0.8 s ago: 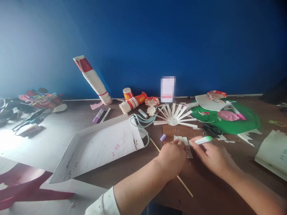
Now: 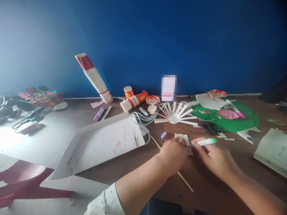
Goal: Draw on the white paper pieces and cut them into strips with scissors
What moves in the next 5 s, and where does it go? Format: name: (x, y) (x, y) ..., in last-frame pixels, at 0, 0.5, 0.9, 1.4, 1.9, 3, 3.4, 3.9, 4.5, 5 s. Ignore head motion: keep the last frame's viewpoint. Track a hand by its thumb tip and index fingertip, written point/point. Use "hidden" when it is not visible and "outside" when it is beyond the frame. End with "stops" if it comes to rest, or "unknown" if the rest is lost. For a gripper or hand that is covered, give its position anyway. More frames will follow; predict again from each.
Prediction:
white marker with green end: (204, 142) (205, 144) (205, 145) (205, 146) (206, 145) (204, 144) (206, 143) (218, 149) (208, 146) (206, 146)
right hand: (194, 142)/(192, 144) (195, 144)/(193, 146) (195, 145)/(192, 146) (194, 146)/(191, 147) (195, 146)/(193, 147) (194, 144)/(192, 145) (195, 144)/(193, 144) (204, 145)/(200, 146) (196, 145)/(193, 147) (194, 145)/(192, 147)

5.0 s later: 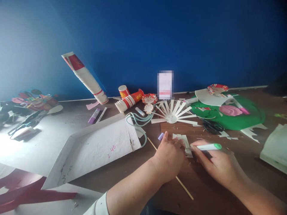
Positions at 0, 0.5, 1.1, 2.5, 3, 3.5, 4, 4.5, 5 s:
right hand: (193, 147)/(191, 149) (193, 146)/(190, 144) (191, 144)/(188, 143) (191, 146)/(190, 149) (191, 145)/(190, 150) (191, 145)/(189, 147) (191, 146)/(190, 149) (192, 146)/(191, 148) (196, 147)/(193, 148)

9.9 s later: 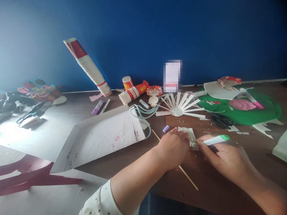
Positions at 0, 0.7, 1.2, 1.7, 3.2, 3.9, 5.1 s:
left hand: (185, 149)/(188, 139) (184, 148)/(187, 142) (185, 149)/(188, 142) (187, 146)/(184, 148) (186, 146)/(184, 147) (183, 145)/(185, 145) (185, 147)/(188, 142)

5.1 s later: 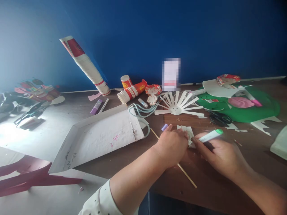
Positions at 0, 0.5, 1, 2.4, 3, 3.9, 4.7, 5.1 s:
white marker with green end: (209, 137) (208, 137) (208, 137) (208, 139) (208, 139) (207, 141) (216, 139) (213, 139)

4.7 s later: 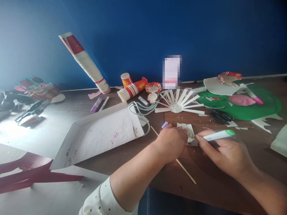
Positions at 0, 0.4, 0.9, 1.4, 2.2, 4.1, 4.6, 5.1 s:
white marker with green end: (216, 136) (213, 136) (210, 135) (207, 138) (205, 143) (203, 150) (215, 139) (208, 140)
right hand: (198, 137)/(197, 141) (198, 137)/(195, 141) (196, 137)/(195, 143) (193, 140)/(191, 145) (191, 144)/(190, 146) (192, 150)/(187, 148) (197, 139)/(195, 143) (192, 140)/(189, 139)

